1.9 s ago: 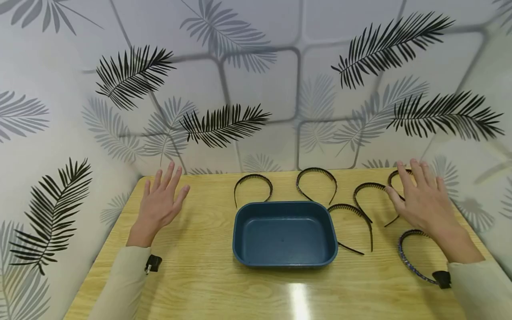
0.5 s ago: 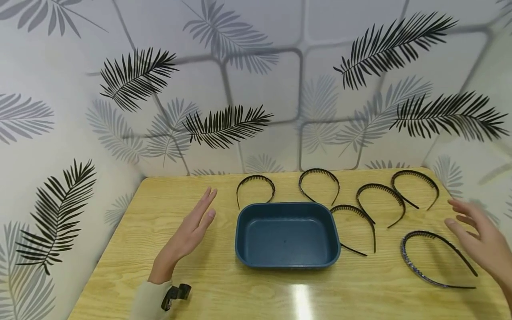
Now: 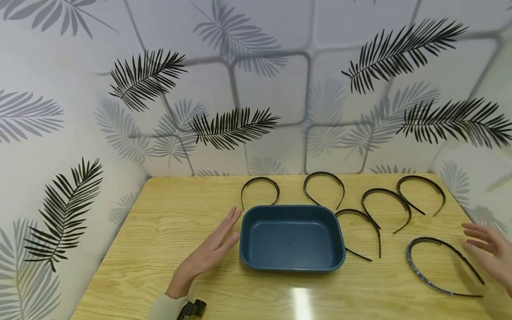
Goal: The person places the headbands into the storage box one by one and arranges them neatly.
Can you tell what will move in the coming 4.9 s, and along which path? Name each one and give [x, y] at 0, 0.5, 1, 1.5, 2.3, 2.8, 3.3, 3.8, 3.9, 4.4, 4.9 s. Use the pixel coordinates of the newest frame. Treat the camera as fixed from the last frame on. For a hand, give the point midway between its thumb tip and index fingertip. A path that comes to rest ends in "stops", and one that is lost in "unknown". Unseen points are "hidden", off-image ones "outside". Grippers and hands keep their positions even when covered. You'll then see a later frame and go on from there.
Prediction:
black headband with blue beads: [409, 248] [409, 248] [408, 248] [405, 244] [400, 231] [402, 225] [400, 218] [391, 208] [388, 206] [367, 191] [357, 182]
right hand: [443, 224] [439, 238] [435, 244] [435, 244] [435, 242] [436, 235] [433, 233] [424, 227] [420, 224] [397, 212] [388, 201]

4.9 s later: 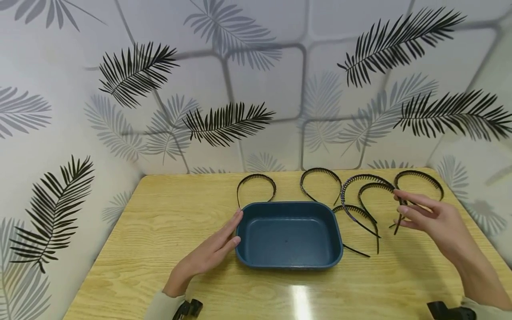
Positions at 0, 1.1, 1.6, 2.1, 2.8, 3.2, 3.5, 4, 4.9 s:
black headband with blue beads: [354, 178] [320, 164] [302, 167] [288, 173] [269, 189] [262, 198] [257, 204] [256, 215] [257, 224]
right hand: [386, 196] [354, 182] [336, 184] [321, 189] [302, 202] [294, 209] [289, 213] [287, 220] [285, 228]

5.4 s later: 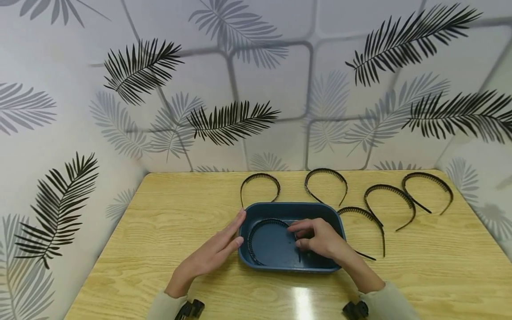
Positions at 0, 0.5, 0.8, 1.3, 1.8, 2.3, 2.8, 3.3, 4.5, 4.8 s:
right hand: [291, 231] [289, 227] [289, 222] [285, 198] [276, 172] [274, 161] [274, 168] [274, 178] [275, 183] [276, 178]

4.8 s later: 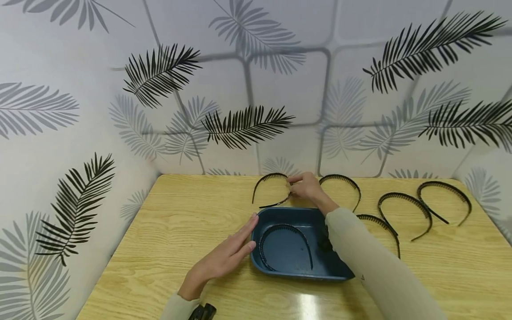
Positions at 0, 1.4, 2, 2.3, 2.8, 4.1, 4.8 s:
black toothed headband with pinkish beads: [275, 174] [288, 157] [292, 157] [295, 160] [301, 167] [294, 200] [291, 209]
right hand: [288, 183] [299, 168] [306, 169] [309, 172] [317, 180] [309, 208] [304, 216]

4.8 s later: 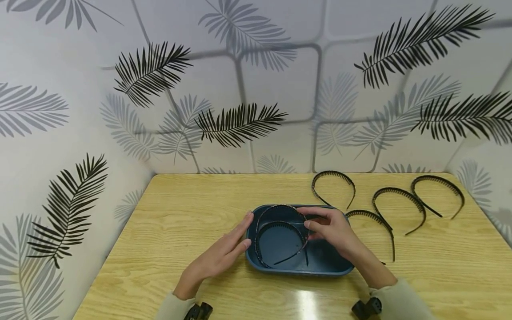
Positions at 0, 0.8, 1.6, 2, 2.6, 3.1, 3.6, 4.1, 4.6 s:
black toothed headband with pinkish beads: [286, 206] [285, 211] [284, 218] stops
right hand: [299, 213] [297, 217] [295, 222] [294, 225] [295, 223] [296, 217] [303, 209] [326, 196] [340, 182]

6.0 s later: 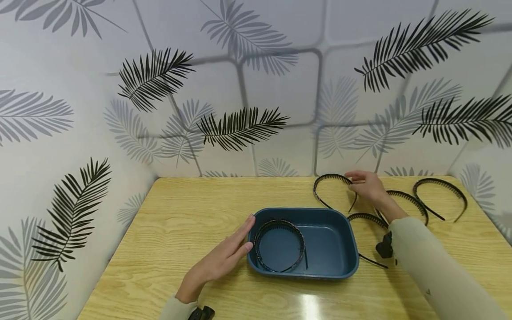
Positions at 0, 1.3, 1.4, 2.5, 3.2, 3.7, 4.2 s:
black toothed headband: [334, 175] [334, 173] [334, 173] [338, 163] [334, 154] [328, 158] [322, 162]
right hand: [341, 179] [344, 179] [344, 180] [351, 173] [350, 169] [345, 174] [339, 178]

